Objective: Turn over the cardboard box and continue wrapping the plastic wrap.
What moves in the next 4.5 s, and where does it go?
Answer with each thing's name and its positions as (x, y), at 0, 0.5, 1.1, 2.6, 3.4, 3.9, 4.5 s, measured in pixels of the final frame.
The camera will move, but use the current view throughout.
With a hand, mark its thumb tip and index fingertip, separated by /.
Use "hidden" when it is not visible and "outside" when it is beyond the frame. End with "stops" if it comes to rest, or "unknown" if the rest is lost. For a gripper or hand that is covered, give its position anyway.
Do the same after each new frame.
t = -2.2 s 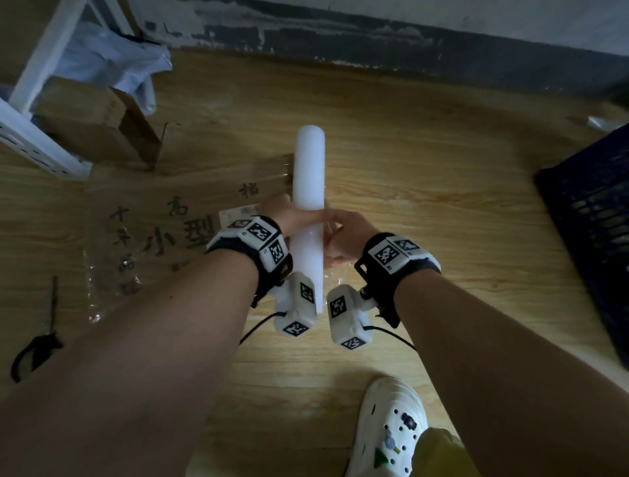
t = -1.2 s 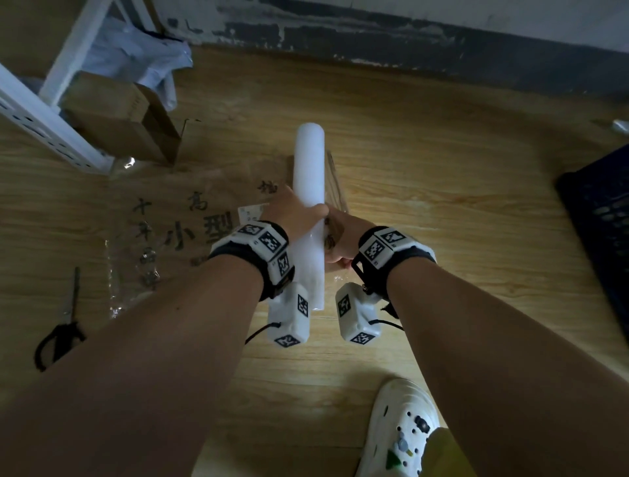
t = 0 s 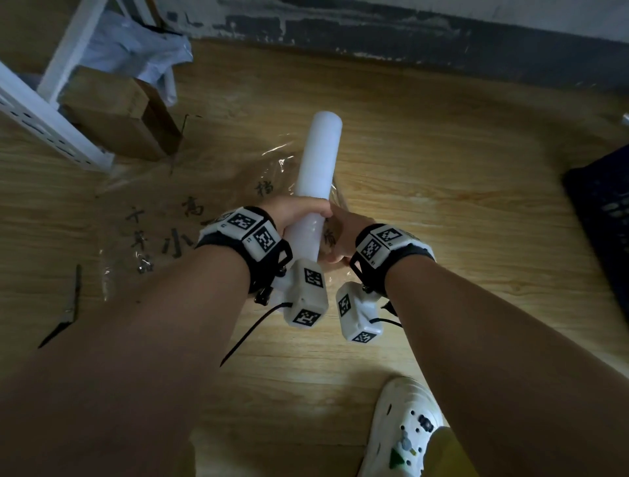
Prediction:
roll of plastic wrap: (311, 211) (302, 212) (273, 215) (217, 240) (198, 241) (208, 238) (273, 229)
left hand: (337, 216)/(324, 216) (326, 216)/(321, 220) (297, 208)/(281, 215) (234, 225)/(231, 237) (215, 228)/(217, 235) (227, 207)/(215, 227) (234, 235)/(242, 237)
right hand: (332, 251)/(326, 207) (332, 262)/(323, 199) (328, 262)/(324, 195) (284, 252)/(293, 202) (257, 265)/(286, 206) (261, 267)/(288, 207) (293, 226)/(286, 203)

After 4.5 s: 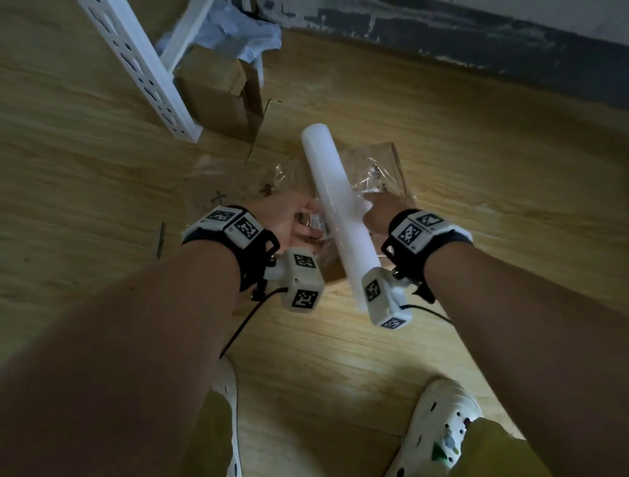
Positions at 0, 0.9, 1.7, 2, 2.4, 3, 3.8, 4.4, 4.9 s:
roll of plastic wrap: (345, 216) (346, 214) (311, 219) (305, 218) (291, 220) (244, 208) (231, 198) (238, 212) (232, 197)
printed cardboard box with shipping label: (300, 221) (295, 223) (277, 220) stops
left hand: (322, 215)/(322, 218) (320, 217)/(327, 218) (341, 215)/(319, 225) (326, 218)/(315, 224) (325, 211)/(302, 212) (277, 197)/(251, 201) (260, 193)/(242, 189) (255, 206)/(248, 209) (263, 196)/(235, 183)
right hand: (368, 216)/(360, 194) (340, 209)/(349, 218) (323, 251)/(323, 208) (302, 264)/(316, 214) (312, 263)/(325, 206) stops

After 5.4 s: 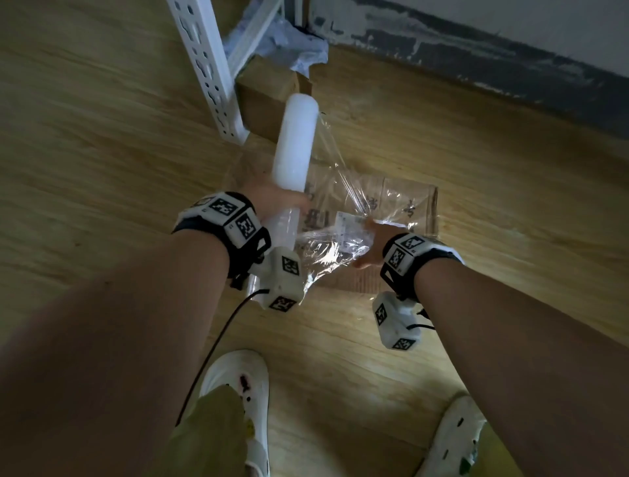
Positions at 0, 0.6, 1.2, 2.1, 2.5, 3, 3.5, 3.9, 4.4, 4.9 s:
roll of plastic wrap: (286, 199) (286, 208) (289, 219) (283, 218) (279, 214) (257, 203) (255, 202) (250, 201) (301, 209) (347, 216)
left hand: (315, 209)/(289, 196) (303, 212)/(295, 210) (305, 232)/(297, 232) (295, 222)/(284, 228) (301, 213)/(280, 222) (281, 220)/(267, 217) (275, 217)/(256, 205) (272, 210)/(256, 215) (308, 220)/(299, 217) (305, 247)/(313, 189)
right hand: (355, 266)/(365, 218) (327, 236)/(356, 216) (307, 249)/(325, 225) (306, 246)/(326, 228) (306, 248)/(327, 228) (303, 250)/(326, 229) (296, 251)/(323, 223) (301, 252)/(323, 230) (296, 176)/(304, 200) (324, 212)/(340, 214)

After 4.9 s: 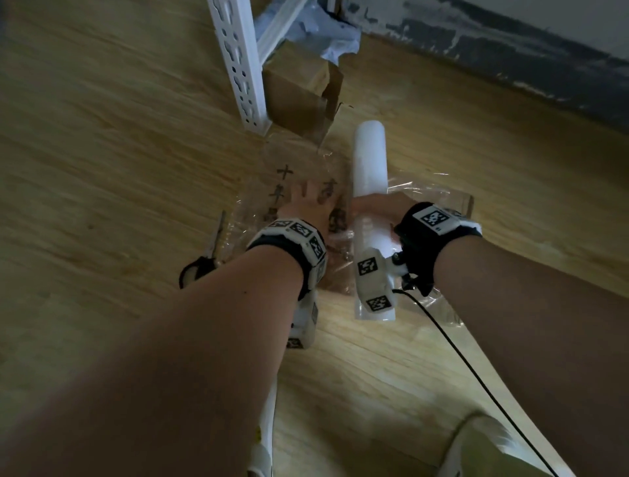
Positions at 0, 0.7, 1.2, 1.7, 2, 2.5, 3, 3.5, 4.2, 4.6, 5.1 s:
roll of plastic wrap: (372, 218) (444, 223) (410, 218) (426, 218) (407, 211) (359, 199) (301, 201) (226, 174) (208, 161) stops
left hand: (325, 248)/(338, 187) (328, 265)/(334, 190) (387, 178)/(386, 186) (356, 203)/(352, 205) (347, 188)/(340, 191) (389, 207)/(374, 198) (331, 206)/(315, 200) (263, 183)/(220, 152) (233, 171)/(192, 147) stops
right hand: (349, 213)/(364, 216) (426, 206)/(434, 208) (400, 208)/(393, 206) (392, 195)/(404, 207) (381, 186)/(391, 194) (389, 190)/(383, 189) (337, 262)/(342, 197) (343, 274)/(341, 200) (339, 230)/(350, 205) (339, 215)/(351, 184) (304, 208)/(317, 152)

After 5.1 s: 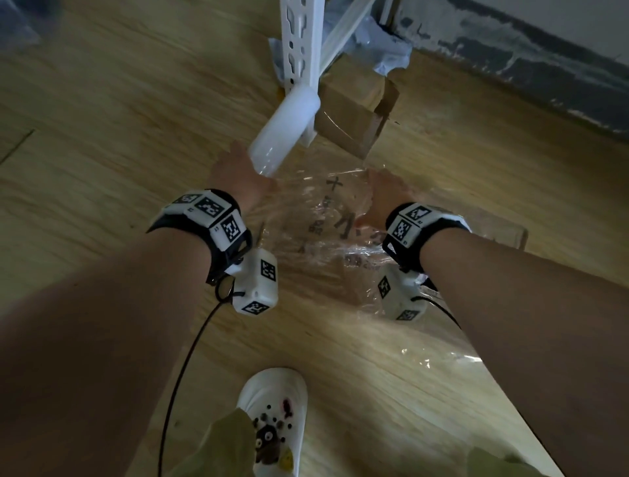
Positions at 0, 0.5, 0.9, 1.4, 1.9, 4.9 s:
roll of plastic wrap: (255, 172) (260, 170) (262, 177) (257, 206) (257, 186) hidden
printed cardboard box with shipping label: (388, 246) (382, 253) (377, 266) (353, 329) (348, 335) (526, 250)
left hand: (280, 182)/(244, 155) (277, 185)/(246, 162) (280, 196)/(248, 166) (275, 227)/(242, 197) (265, 213)/(243, 175) unknown
right hand: (350, 227)/(367, 171) (355, 224)/(373, 174) (341, 242)/(367, 185) (326, 266)/(348, 233) (327, 253)/(346, 226) (419, 251)/(419, 152)

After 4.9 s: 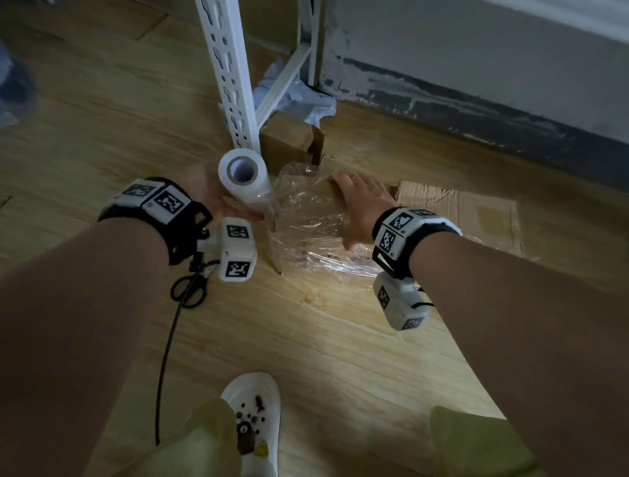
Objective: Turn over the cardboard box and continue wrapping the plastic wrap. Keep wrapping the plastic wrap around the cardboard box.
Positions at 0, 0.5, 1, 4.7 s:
printed cardboard box with shipping label: (393, 228) (392, 227) (393, 227) (392, 256)
right hand: (343, 247)/(331, 175) (342, 244)/(330, 172) (339, 242)/(331, 171) (261, 127)/(264, 132)

